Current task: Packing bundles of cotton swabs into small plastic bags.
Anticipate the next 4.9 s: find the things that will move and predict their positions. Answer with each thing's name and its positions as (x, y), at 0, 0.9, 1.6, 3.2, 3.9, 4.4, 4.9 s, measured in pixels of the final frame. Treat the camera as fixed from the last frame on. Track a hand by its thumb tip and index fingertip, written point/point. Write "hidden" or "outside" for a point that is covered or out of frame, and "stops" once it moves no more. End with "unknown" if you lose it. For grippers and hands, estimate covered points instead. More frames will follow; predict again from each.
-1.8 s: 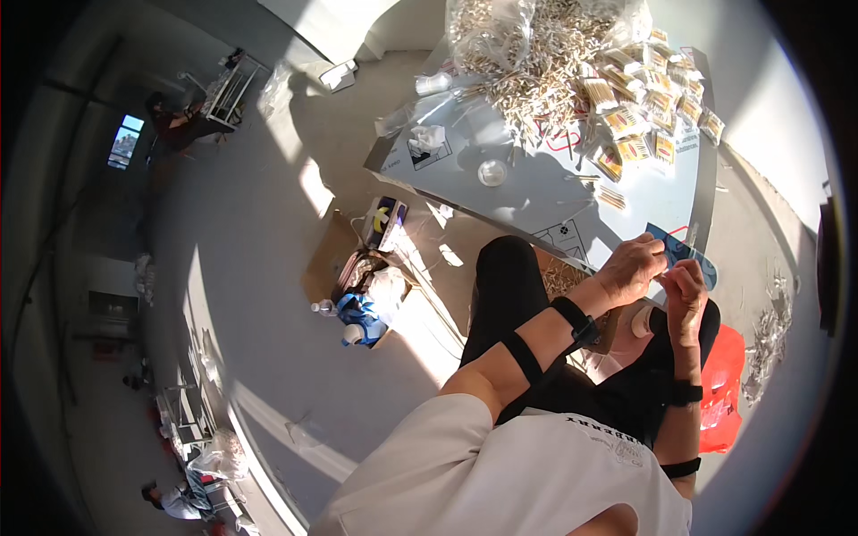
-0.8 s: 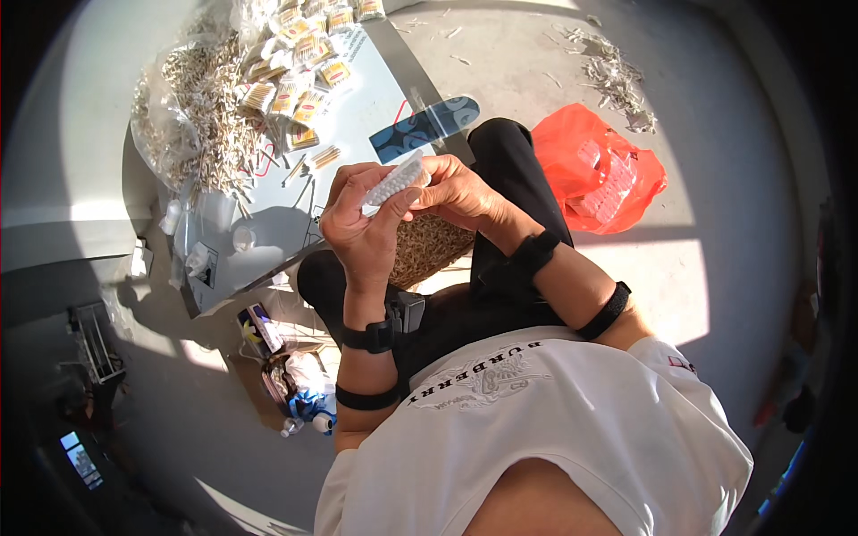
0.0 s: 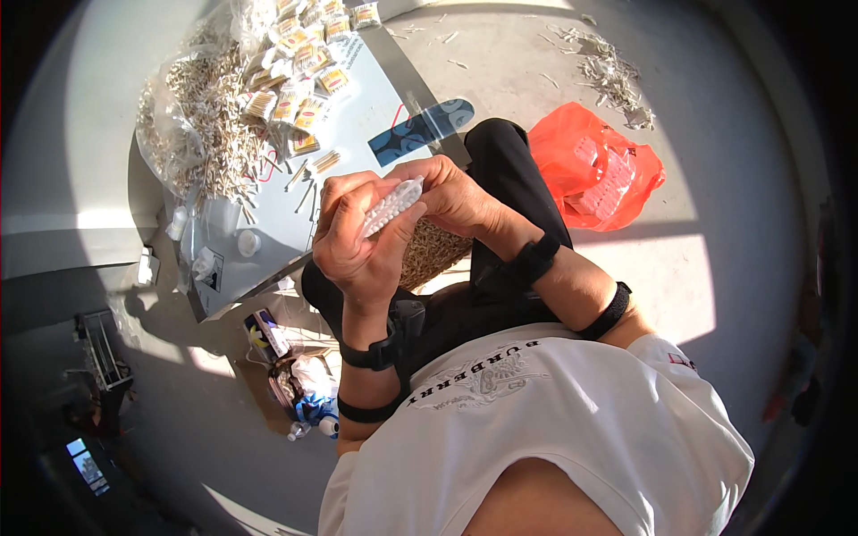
small clear packet of cotton swabs: (393, 206) (398, 189) (390, 190) (402, 201) stops
left hand: (426, 203)/(393, 181) (373, 186)/(369, 183) (347, 182)/(344, 191) (420, 215)/(388, 190) (423, 215)/(392, 194) (412, 222)/(381, 197) (401, 216)/(376, 192)
right hand: (397, 214)/(378, 194) (423, 184)/(397, 171) (413, 184)/(395, 177) (410, 210)/(402, 185) (421, 215)/(405, 188) (414, 231)/(406, 198) (407, 226)/(404, 186)

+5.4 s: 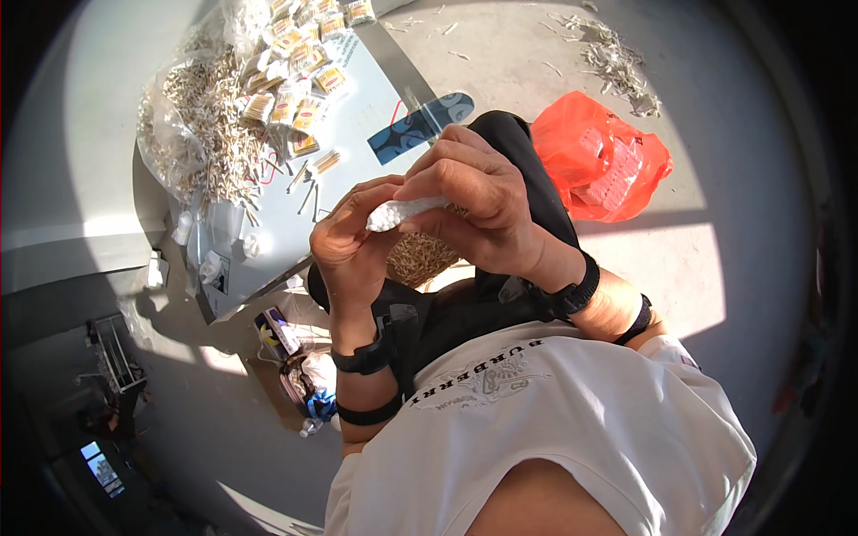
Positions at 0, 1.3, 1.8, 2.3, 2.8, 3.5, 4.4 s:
small clear packet of cotton swabs: (399, 212) (392, 213) (401, 207) (396, 207) (394, 202) (397, 200) (404, 174)
left hand: (412, 222)/(400, 188) (406, 219)/(387, 185) (403, 220)/(390, 183) (401, 217)/(388, 184) (391, 215)/(377, 180) (407, 213)/(378, 191) (375, 176)/(373, 171)
right hand: (409, 236)/(404, 198) (405, 244)/(398, 194) (396, 241)/(393, 196) (393, 242)/(385, 184) (408, 225)/(401, 186) (414, 218)/(406, 187) (421, 145)/(419, 151)

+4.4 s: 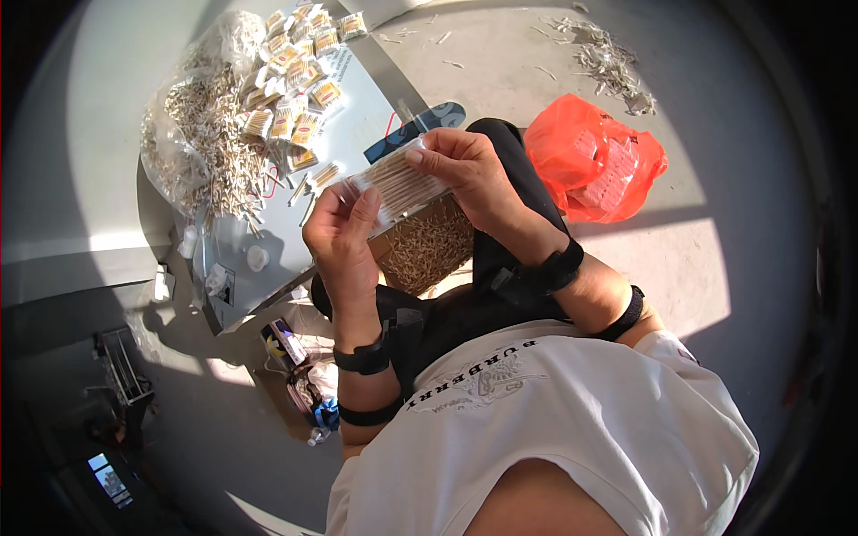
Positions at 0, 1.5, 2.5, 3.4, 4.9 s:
small clear packet of cotton swabs: (395, 185) (394, 171) (402, 177) (403, 179) (403, 163)
left hand: (367, 188)/(366, 183) (397, 182)/(380, 163) (398, 182)/(395, 174) (384, 179)/(391, 178) (368, 161)/(369, 161)
right hand: (410, 156)/(409, 162) (407, 182)/(391, 154) (411, 180)/(405, 168) (408, 179)/(409, 173) (405, 154)/(414, 142)

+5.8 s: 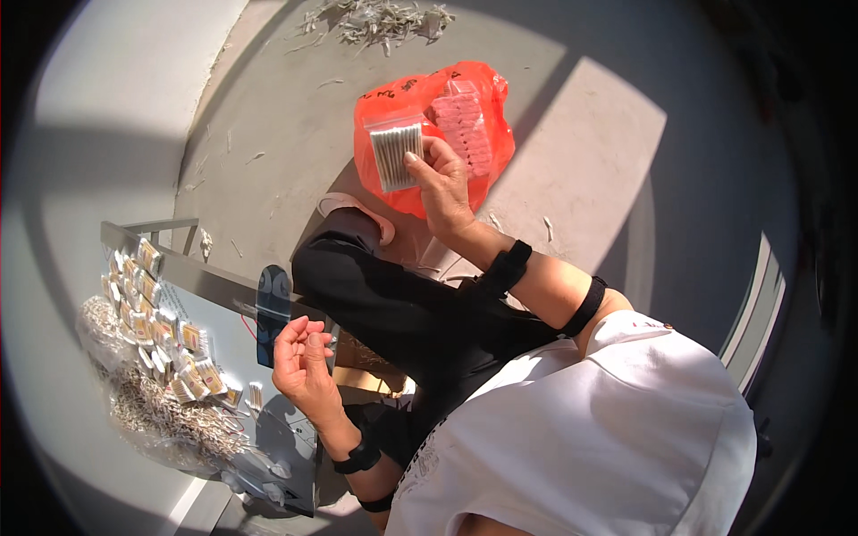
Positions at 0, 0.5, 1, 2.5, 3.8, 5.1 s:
small clear packet of cotton swabs: (397, 155) (443, 115) hidden hidden hidden hidden
small clear packet of cotton swabs with yellow label: hidden hidden hidden (283, 399) (298, 368) (297, 375)
left hand: (312, 332)/(301, 318) (313, 307)/(312, 300) (305, 300)/(306, 295) (296, 399)/(270, 401) (301, 367)/(292, 370) (296, 373)/(289, 380)
right hand: (403, 160)/(398, 152) (447, 109)/(457, 108) (410, 100)/(404, 85) (303, 398)/(275, 388) (300, 365)/(293, 361) (300, 369)/(293, 370)

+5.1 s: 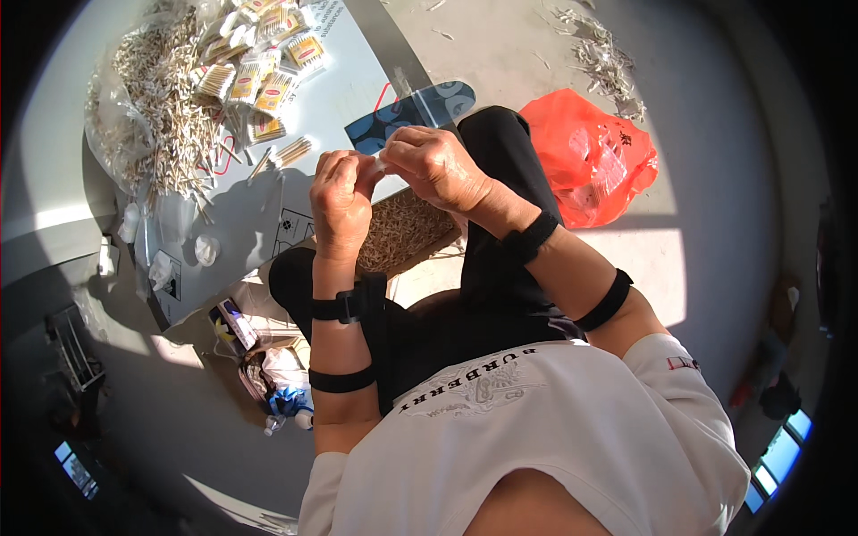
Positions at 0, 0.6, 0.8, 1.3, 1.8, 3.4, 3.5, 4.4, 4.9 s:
small clear packet of cotton swabs with yellow label: (382, 165) (375, 144) (380, 149) (391, 169) (398, 175) (421, 162) (422, 162) (407, 159) (401, 184)
left hand: (377, 164)/(371, 160) (351, 159)/(351, 151) (355, 166)/(334, 137) (388, 182)/(382, 146) (393, 178)/(387, 166) (416, 185)/(412, 158) (415, 186)/(411, 158) (408, 180)/(407, 160) (371, 181)/(372, 144)
right hand: (391, 163)/(390, 156) (399, 158)/(399, 146) (400, 160)/(402, 136) (408, 180)/(401, 150) (414, 180)/(404, 156) (403, 192)/(408, 156) (403, 194)/(407, 157) (419, 176)/(411, 132) (435, 223)/(420, 156)

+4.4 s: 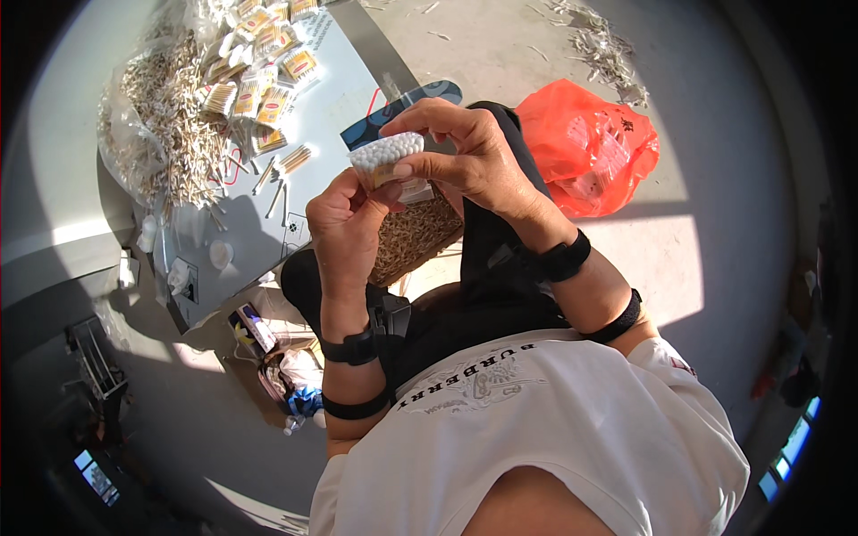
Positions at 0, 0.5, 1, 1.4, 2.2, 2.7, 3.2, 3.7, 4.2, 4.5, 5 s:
small clear packet of cotton swabs with yellow label: (389, 163) (379, 186) (402, 183) (408, 190) (396, 186) (401, 194) (386, 194) (399, 189) (405, 174) (397, 177) (394, 168)
left hand: (393, 182)/(392, 165) (356, 185)/(351, 152) (391, 200)/(383, 163) (406, 198)/(400, 167) (391, 201)/(383, 170) (401, 208)/(394, 173) (395, 201)/(382, 174) (404, 205)/(391, 175) (406, 199)/(393, 178) (388, 183)/(372, 165) (342, 159)/(372, 180)
right hand: (398, 177)/(389, 138) (413, 219)/(388, 158) (395, 215)/(377, 170) (391, 219)/(390, 184) (387, 220)/(390, 180) (384, 225)/(382, 189) (399, 223)/(397, 176) (393, 222)/(388, 182) (386, 195)/(396, 161) (401, 148)/(403, 149) (409, 129)/(413, 152)

